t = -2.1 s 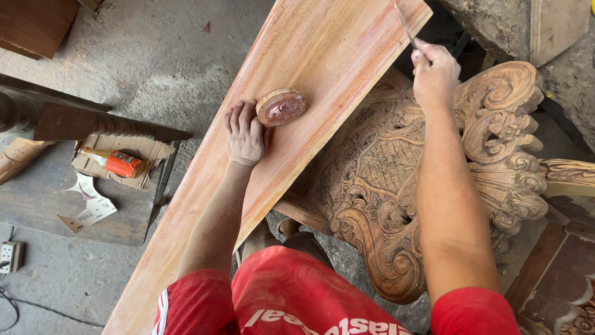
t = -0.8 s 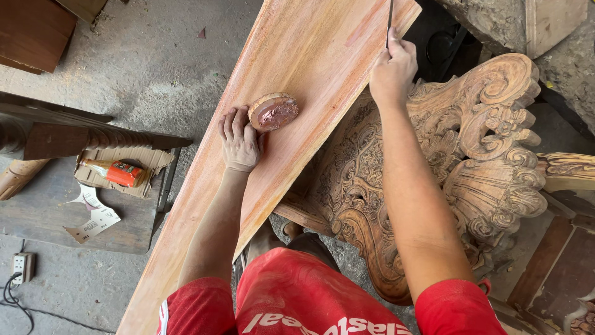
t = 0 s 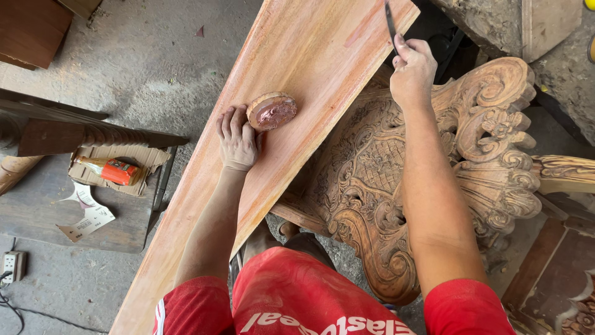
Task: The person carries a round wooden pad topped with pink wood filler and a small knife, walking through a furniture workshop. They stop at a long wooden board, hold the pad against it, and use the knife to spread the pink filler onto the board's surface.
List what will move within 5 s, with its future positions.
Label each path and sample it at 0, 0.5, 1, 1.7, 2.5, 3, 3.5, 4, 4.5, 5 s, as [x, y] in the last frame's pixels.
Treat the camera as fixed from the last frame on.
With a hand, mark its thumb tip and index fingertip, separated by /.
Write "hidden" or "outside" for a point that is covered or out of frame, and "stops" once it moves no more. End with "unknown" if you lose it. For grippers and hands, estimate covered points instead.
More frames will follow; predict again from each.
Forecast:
small knife: [392, 30] [403, 26] [386, 39] [404, 19] [394, 25] [399, 29] [398, 26] [401, 23] [403, 20] [396, 27]
right hand: [400, 56]/[395, 36] [405, 49]/[406, 27] [402, 56]/[393, 50] [420, 41]/[411, 27] [392, 53]/[392, 36] [395, 54]/[407, 28] [405, 56]/[404, 31] [403, 53]/[403, 32] [410, 50]/[406, 27] [414, 46]/[406, 28]

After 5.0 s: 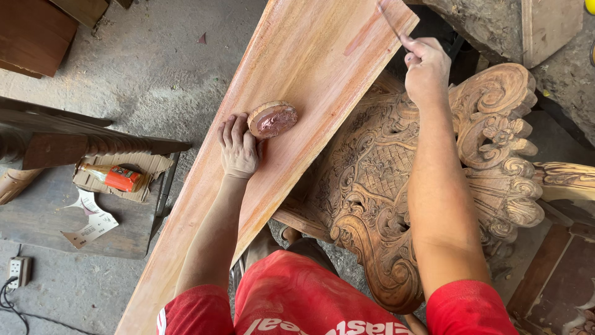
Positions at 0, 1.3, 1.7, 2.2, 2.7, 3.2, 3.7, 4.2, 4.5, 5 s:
small knife: [395, 33] [389, 51] [391, 53] [370, 73] [365, 78] [375, 64] [375, 69] [384, 47] [396, 42] [376, 65]
right hand: [414, 51]/[405, 34] [400, 71]/[394, 57] [400, 78]/[394, 61] [378, 91]/[381, 73] [383, 94]/[377, 79] [389, 87]/[383, 79] [394, 86]/[386, 74] [393, 73]/[389, 63] [407, 63]/[403, 48] [393, 80]/[388, 66]

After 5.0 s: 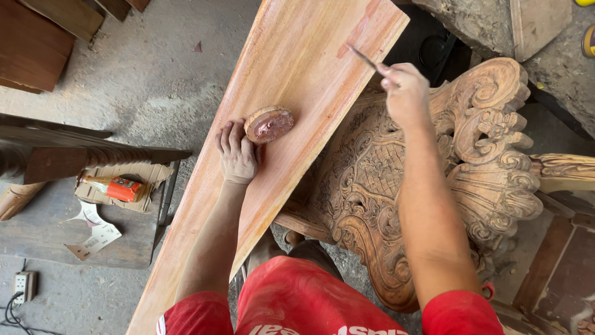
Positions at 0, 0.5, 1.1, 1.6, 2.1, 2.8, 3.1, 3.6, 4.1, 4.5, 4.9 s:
small knife: [369, 62] [370, 56] [381, 53] [392, 45] [374, 59] [392, 45] [384, 44] [396, 37] [393, 32] [398, 31] [389, 38]
right hand: [387, 77]/[381, 63] [383, 73]/[376, 64] [398, 63]/[391, 52] [406, 66]/[397, 58] [395, 63]/[387, 54] [406, 63]/[397, 54] [398, 66]/[391, 57] [402, 57]/[402, 42] [397, 61]/[397, 40] [410, 53]/[404, 37] [405, 60]/[399, 49]

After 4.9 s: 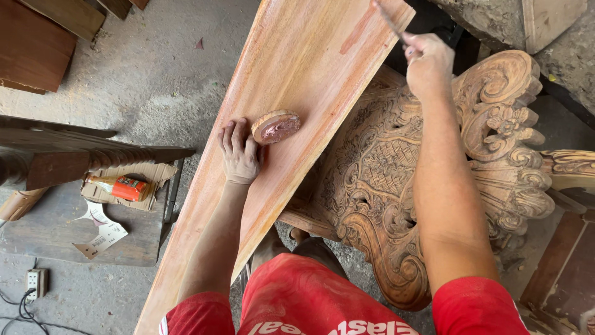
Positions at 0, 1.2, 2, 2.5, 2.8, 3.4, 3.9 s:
round wooden pad with pink filler: [276, 127] [225, 203] [197, 323] outside outside outside outside
small knife: [394, 28] [343, 96] [244, 313] outside outside outside outside
left hand: [264, 139]/[254, 129] [229, 220]/[218, 223] outside/[225, 321] outside outside outside outside
right hand: [411, 50]/[404, 39] [340, 107]/[336, 104] [262, 314]/[257, 315] outside outside outside outside

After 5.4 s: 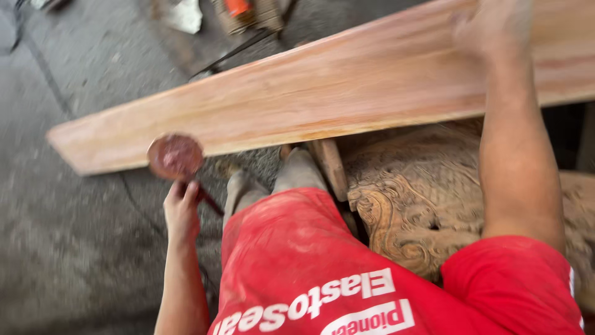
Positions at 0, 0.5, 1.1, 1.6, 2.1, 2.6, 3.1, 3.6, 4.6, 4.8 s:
round wooden pad with pink filler: [176, 156] [164, 189] [172, 228] [147, 211] [139, 202] [159, 214] [171, 222] [174, 218] [223, 177] [221, 177]
small knife: [205, 197] [195, 220] [202, 250] [176, 239] [164, 234] [182, 245] [193, 255] [189, 252] [253, 198] [247, 206]
long wooden board: [293, 95] [266, 102] [250, 100] [243, 117] [232, 144] [256, 170] [274, 168] [264, 155] [279, 138] [279, 138]
left hand: [193, 182]/[195, 176] [186, 211]/[186, 208] [192, 241]/[193, 238] [167, 233]/[167, 227] [157, 228]/[159, 223] [175, 238]/[177, 233] [185, 246]/[186, 241] [184, 243]/[185, 239] [234, 209]/[237, 198] [228, 212]/[229, 195]
right hand: [453, 25]/outside [283, 77]/[267, 35] [271, 86]/[268, 54] [280, 122]/[283, 94] [286, 144]/[282, 134] [285, 191]/[275, 176] [293, 197]/[279, 185] [296, 179]/[278, 164] [271, 216]/[265, 210] [271, 219]/[261, 205]

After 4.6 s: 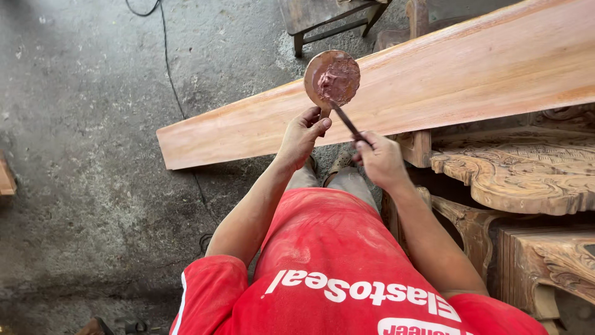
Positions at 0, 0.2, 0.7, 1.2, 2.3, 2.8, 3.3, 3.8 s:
round wooden pad with pink filler: [332, 79] [327, 85] [316, 57] [327, 39] [426, 95] stops
small knife: [347, 121] [352, 108] [337, 71] [394, 18] outside outside outside outside
left hand: [334, 116]/[335, 111] [323, 123]/[324, 113] [305, 98]/[309, 87] [320, 82]/[319, 85] [414, 102]/[409, 94] stops
right hand: [362, 144]/[354, 139] [374, 126]/[368, 107] [361, 88]/[347, 71] [426, 33]/[418, 17] outside outside outside outside

